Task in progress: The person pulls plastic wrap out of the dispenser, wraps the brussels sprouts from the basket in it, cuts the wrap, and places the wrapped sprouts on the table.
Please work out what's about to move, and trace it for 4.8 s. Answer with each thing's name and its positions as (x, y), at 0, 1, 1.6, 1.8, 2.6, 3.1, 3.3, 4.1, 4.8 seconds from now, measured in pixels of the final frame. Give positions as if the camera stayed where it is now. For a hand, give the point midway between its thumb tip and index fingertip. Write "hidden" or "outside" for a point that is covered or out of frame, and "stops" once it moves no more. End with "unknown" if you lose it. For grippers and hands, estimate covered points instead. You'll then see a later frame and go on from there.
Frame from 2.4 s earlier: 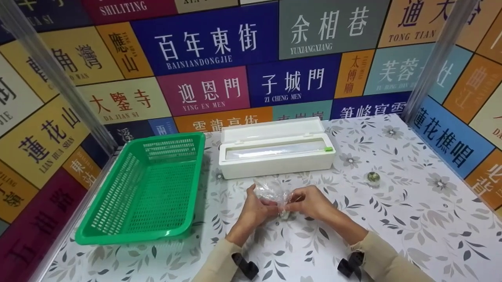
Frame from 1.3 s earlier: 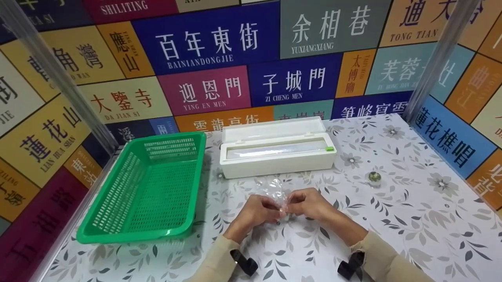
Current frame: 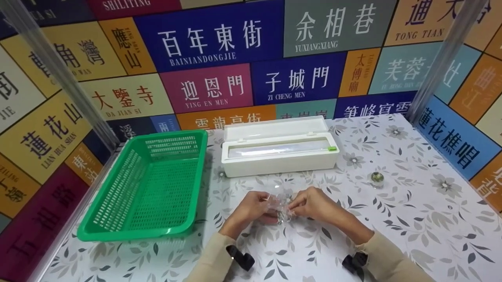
left hand: (285, 199) (289, 208) (287, 211) (286, 211) (287, 210) (284, 206) (285, 206) (286, 210) (287, 209)

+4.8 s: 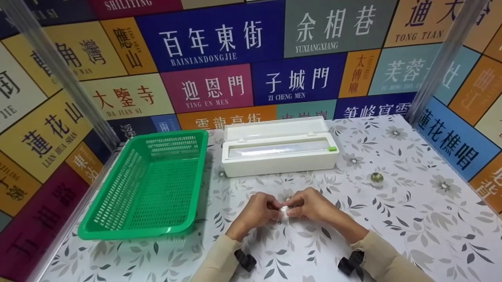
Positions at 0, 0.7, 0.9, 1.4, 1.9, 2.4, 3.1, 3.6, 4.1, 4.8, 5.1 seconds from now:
brussels sprout in clear plastic wrap: (284, 212) (284, 210) (285, 211) (284, 212) (284, 213) (286, 212) (284, 211) (285, 215) (283, 215) (282, 214) (281, 198)
left hand: (287, 209) (288, 209) (288, 209) (288, 209) (286, 210) (287, 211) (288, 207) (290, 209) (286, 210) (286, 205) (284, 197)
right hand: (289, 205) (290, 210) (291, 210) (288, 210) (289, 207) (290, 213) (288, 210) (292, 209) (289, 211) (288, 206) (289, 191)

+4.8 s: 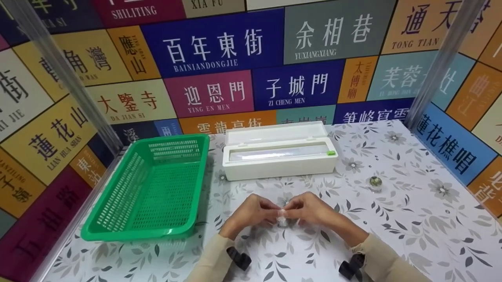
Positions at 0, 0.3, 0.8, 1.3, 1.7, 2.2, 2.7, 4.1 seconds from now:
brussels sprout in clear plastic wrap: (282, 217) (281, 201) (280, 199) (281, 197) (286, 196) (312, 185) (352, 180) (373, 194)
left hand: (286, 208) (284, 200) (282, 193) (285, 193) (290, 191) (313, 180) (352, 175) (374, 191)
right hand: (288, 209) (288, 194) (286, 194) (289, 191) (296, 192) (320, 179) (359, 176) (380, 194)

